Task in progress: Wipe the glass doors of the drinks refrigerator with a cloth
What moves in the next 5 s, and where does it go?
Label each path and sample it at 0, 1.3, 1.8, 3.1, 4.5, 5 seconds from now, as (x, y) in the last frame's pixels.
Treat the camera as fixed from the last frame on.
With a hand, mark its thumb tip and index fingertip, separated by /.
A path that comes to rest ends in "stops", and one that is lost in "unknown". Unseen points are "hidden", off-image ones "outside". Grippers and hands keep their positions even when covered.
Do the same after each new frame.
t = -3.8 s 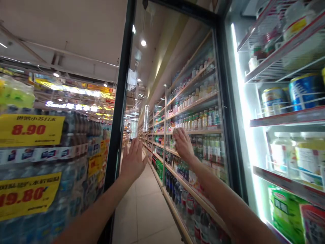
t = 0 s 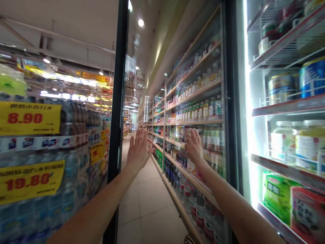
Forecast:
small pale cleaning cloth: (189, 135) (177, 129) (159, 131) (151, 143) (157, 167) (156, 173)
left hand: (152, 146)/(146, 131) (149, 169)/(147, 153) (141, 179)/(142, 163) (134, 201)/(136, 183) (137, 223)/(145, 196) unknown
right hand: (187, 143)/(184, 135) (173, 138)/(170, 130) (159, 142)/(154, 134) (150, 159)/(144, 151) (154, 183)/(149, 175) (157, 187)/(151, 179)

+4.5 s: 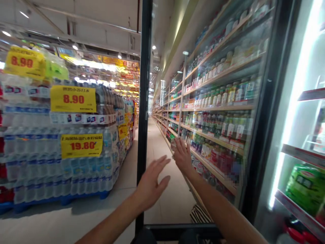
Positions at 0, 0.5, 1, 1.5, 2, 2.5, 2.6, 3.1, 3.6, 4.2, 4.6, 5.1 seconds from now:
small pale cleaning cloth: (176, 145) (176, 150) (179, 159) (187, 158) (201, 156) (224, 153) (218, 156) (225, 167) (194, 168) (184, 164) (169, 168) (155, 156)
right hand: (174, 158)/(170, 151) (176, 162)/(171, 154) (180, 165)/(174, 158) (188, 167)/(183, 161) (203, 164)/(199, 156) (217, 161)/(217, 151) (216, 164)/(214, 153) (220, 173)/(221, 162) (197, 177)/(192, 168) (183, 174)/(178, 166) (168, 177)/(163, 171) (154, 171)/(149, 164)

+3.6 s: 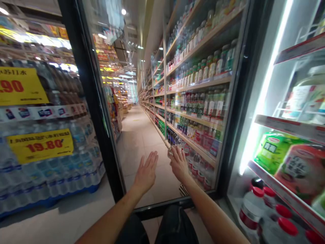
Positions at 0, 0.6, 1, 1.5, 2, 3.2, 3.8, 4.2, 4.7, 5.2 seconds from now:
small pale cleaning cloth: (173, 152) (161, 149) (145, 156) (126, 146) (129, 141) (130, 120) (152, 123) (157, 113) (166, 96) (185, 100)
left hand: (152, 170)/(158, 156) (134, 172)/(136, 157) (127, 177)/(130, 161) (110, 180)/(110, 162) (114, 175)/(114, 157) (139, 134)/(139, 123) (150, 132)/(155, 123) (155, 123)/(162, 114) (168, 114)/(172, 104) (184, 116)/(190, 107)
right hand: (176, 160)/(170, 152) (161, 159)/(155, 153) (145, 165)/(138, 160) (127, 162)/(120, 156) (131, 153)/(122, 147) (159, 128)/(157, 117) (177, 127)/(179, 115) (178, 127)/(179, 115) (191, 121)/(198, 109) (206, 120)/(215, 109)

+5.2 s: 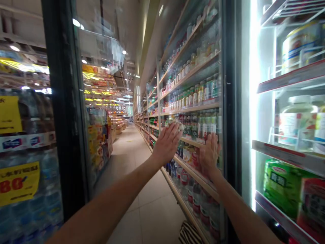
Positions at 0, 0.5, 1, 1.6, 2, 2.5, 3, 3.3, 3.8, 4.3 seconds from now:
small pale cleaning cloth: (177, 128) (198, 149) (193, 152) (153, 125) (123, 128) (135, 147) (117, 139) (138, 141) (138, 127) (140, 149)
left hand: (178, 145)/(183, 135) (195, 157)/(201, 150) (188, 161)/(196, 154) (153, 141)/(161, 132) (121, 145)/(128, 133) (127, 154)/(136, 143) (118, 157)/(124, 145) (134, 152)/(143, 143) (139, 148)/(146, 137) (132, 164)/(142, 154)
right hand: (202, 147)/(210, 135) (211, 153)/(219, 143) (206, 151)/(213, 140) (188, 141)/(194, 128) (188, 141)/(194, 129) (172, 142)/(174, 128) (166, 143)/(167, 130) stops

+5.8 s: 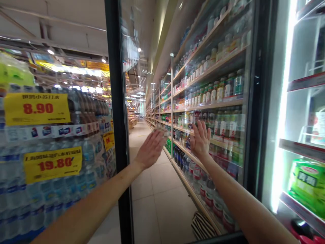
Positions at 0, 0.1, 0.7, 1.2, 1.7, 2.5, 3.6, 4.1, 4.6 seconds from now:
small pale cleaning cloth: (161, 135) (172, 148) (171, 123) (170, 128) (171, 160) (171, 162) (181, 154) (194, 161) (202, 150)
left hand: (160, 150)/(168, 141) (165, 155)/(174, 148) (171, 139)/(179, 130) (168, 148)/(177, 140) (161, 167)/(172, 162) (162, 166)/(173, 160) (175, 166)/(184, 159) (189, 168)/(197, 161) (196, 160)/(204, 155)
right hand: (192, 136)/(192, 125) (191, 136)/(192, 125) (191, 137)/(192, 125) (192, 137)/(193, 125) (192, 137)/(193, 125) (192, 138)/(193, 126) (197, 140)/(198, 128) (203, 146)/(204, 134) (215, 149)/(219, 137)

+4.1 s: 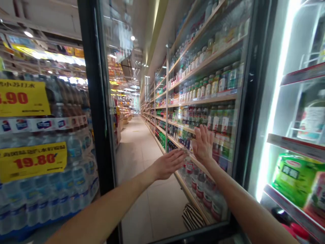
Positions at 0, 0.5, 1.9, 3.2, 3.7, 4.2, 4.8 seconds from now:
small pale cleaning cloth: (184, 156) (193, 144) (202, 168) (159, 172) (144, 138) (135, 130) (126, 123)
left hand: (178, 163)/(187, 156) (186, 155)/(195, 149) (196, 183)/(203, 178) (150, 179)/(160, 172) (140, 154)/(149, 146) (136, 149)/(142, 138) (131, 136)/(133, 123)
right hand: (194, 140)/(195, 127) (206, 143)/(210, 131) (218, 159)/(221, 147) (183, 151)/(185, 137) (172, 144)/(171, 131) (172, 146)/(171, 133) (180, 136)/(181, 123)

